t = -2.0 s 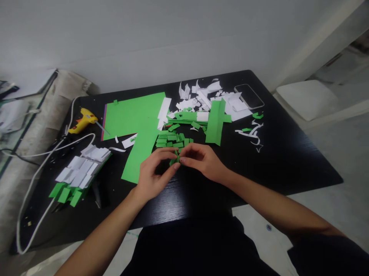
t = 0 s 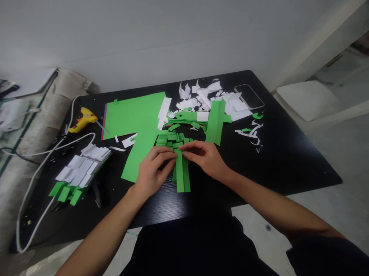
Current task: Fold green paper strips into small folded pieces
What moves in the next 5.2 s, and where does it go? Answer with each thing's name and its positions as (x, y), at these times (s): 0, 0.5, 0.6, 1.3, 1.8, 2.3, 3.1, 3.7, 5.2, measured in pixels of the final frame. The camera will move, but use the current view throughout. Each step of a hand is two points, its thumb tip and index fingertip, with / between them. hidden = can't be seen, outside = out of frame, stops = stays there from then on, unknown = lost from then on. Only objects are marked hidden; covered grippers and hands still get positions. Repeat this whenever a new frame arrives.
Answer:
creased green paper strip: (182, 172) (174, 172) (174, 172) (179, 175) (177, 184) (181, 175) (183, 170) (184, 170) (184, 177)
left hand: (174, 160)/(178, 157) (173, 160)/(178, 158) (173, 160)/(178, 158) (170, 157)/(169, 164) (178, 172)/(176, 171) (181, 167)/(176, 163) (179, 161)/(173, 157) (178, 160)/(173, 157) (172, 171)/(177, 169)
right hand: (181, 155)/(179, 150) (179, 160)/(177, 150) (178, 160)/(176, 151) (176, 162)/(176, 158) (176, 169)/(174, 165) (183, 162)/(176, 155) (181, 157)/(178, 152) (182, 157)/(178, 152) (178, 167)/(174, 161)

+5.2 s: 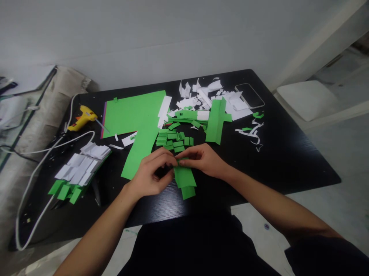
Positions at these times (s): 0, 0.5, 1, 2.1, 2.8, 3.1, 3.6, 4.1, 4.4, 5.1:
creased green paper strip: (184, 176) (191, 169) (187, 164) (177, 145) (179, 145) (179, 146) (181, 145) (183, 148) (176, 161) (186, 178)
left hand: (172, 169)/(177, 168) (180, 169)/(179, 166) (180, 167)/(178, 169) (174, 157)/(174, 160) (177, 160)/(179, 160) (175, 161)/(179, 162) (174, 161)/(181, 161) (169, 157)/(173, 160) (164, 158)/(168, 164) (174, 165)/(179, 165)
right hand: (178, 165)/(174, 160) (181, 144)/(177, 161) (182, 143)/(172, 161) (175, 162)/(180, 162) (176, 163)/(177, 159) (178, 164)/(175, 158) (180, 170)/(175, 151) (195, 164)/(174, 147) (192, 133)/(176, 149) (179, 169)/(175, 159)

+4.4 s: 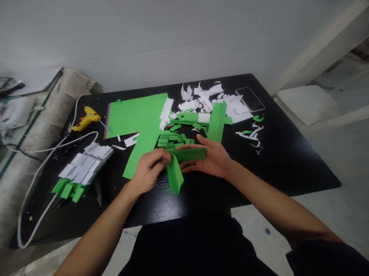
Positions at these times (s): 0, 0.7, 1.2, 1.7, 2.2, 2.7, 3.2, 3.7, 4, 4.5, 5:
creased green paper strip: (178, 163) (186, 179) (182, 172) (180, 179) (178, 181) (181, 182) (181, 184) (183, 184) (190, 185) stops
left hand: (166, 159)/(169, 165) (175, 166)/(181, 166) (183, 173)/(172, 163) (176, 165)/(174, 167) (173, 167)/(173, 169) (176, 171)/(174, 171) (177, 176)/(177, 174) (177, 174)/(180, 174) (172, 173)/(186, 169) (177, 173)/(183, 170) (176, 173)/(182, 171)
right hand: (194, 135)/(177, 150) (180, 170)/(176, 161) (181, 163)/(175, 156) (178, 165)/(176, 160) (176, 168)/(176, 164) (177, 171)/(178, 167) (183, 175)/(180, 172) (182, 175)/(181, 167) (184, 171)/(182, 162) (183, 171)/(183, 159) (184, 171)/(184, 163)

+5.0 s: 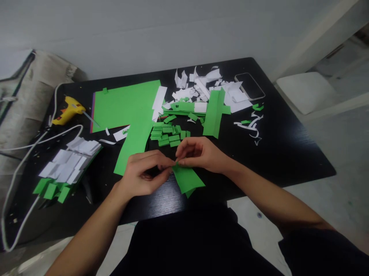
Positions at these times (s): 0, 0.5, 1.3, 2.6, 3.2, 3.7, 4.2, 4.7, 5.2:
creased green paper strip: (187, 178) (189, 181) (185, 172) (180, 169) (182, 167) (174, 171) (180, 170) (181, 172) (182, 173)
left hand: (170, 168)/(176, 166) (170, 168)/(175, 166) (177, 165)/(175, 148) (170, 161)/(180, 154) (173, 156)/(175, 154) (174, 154)/(173, 154) (177, 154)/(173, 156) (177, 154)/(172, 157) (176, 155)/(171, 159)
right hand: (178, 166)/(178, 157) (176, 168)/(179, 156) (176, 155)/(181, 148) (176, 156)/(183, 148) (176, 156)/(184, 151) (175, 156)/(181, 150) (176, 155)/(175, 151) stops

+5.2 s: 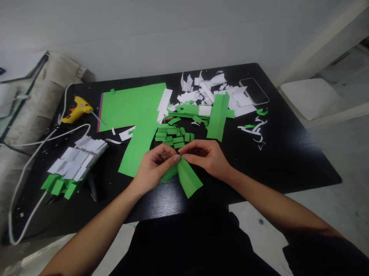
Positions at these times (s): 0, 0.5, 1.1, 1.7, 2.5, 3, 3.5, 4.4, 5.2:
creased green paper strip: (186, 174) (183, 173) (187, 175) (190, 172) (189, 173) (185, 176) (187, 178) (176, 158) (173, 148)
left hand: (180, 156)/(176, 160) (179, 155)/(176, 159) (178, 158)/(177, 160) (177, 158)/(176, 160) (176, 156)/(176, 158) (177, 158)/(176, 161) (179, 160)/(178, 163) (173, 151)/(169, 148) (170, 149)/(164, 135)
right hand: (181, 157)/(179, 153) (182, 155)/(179, 152) (179, 158)/(180, 154) (179, 156)/(179, 152) (179, 154)/(180, 156) (179, 158)/(181, 159) (180, 158)/(181, 161) (181, 153)/(182, 150) (181, 151)/(189, 147)

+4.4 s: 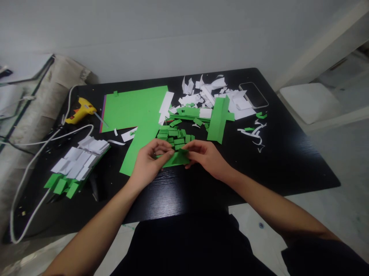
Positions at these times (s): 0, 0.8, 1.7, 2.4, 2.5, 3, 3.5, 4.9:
creased green paper strip: (177, 159) (174, 149) (172, 154) (175, 155) (174, 155) (176, 152) (176, 152) (182, 146)
left hand: (174, 152)/(170, 149) (171, 150)/(166, 136) (181, 158)/(178, 148) (181, 159)/(179, 148) (182, 160)/(179, 148) (184, 159)/(179, 149) (184, 158)/(180, 149) (178, 149)/(175, 144)
right hand: (182, 155)/(183, 152) (182, 152)/(190, 148) (178, 162)/(183, 151) (178, 161)/(187, 149) (179, 159)/(189, 150) (183, 150)/(188, 151) (188, 144)/(191, 148) (180, 152)/(185, 146)

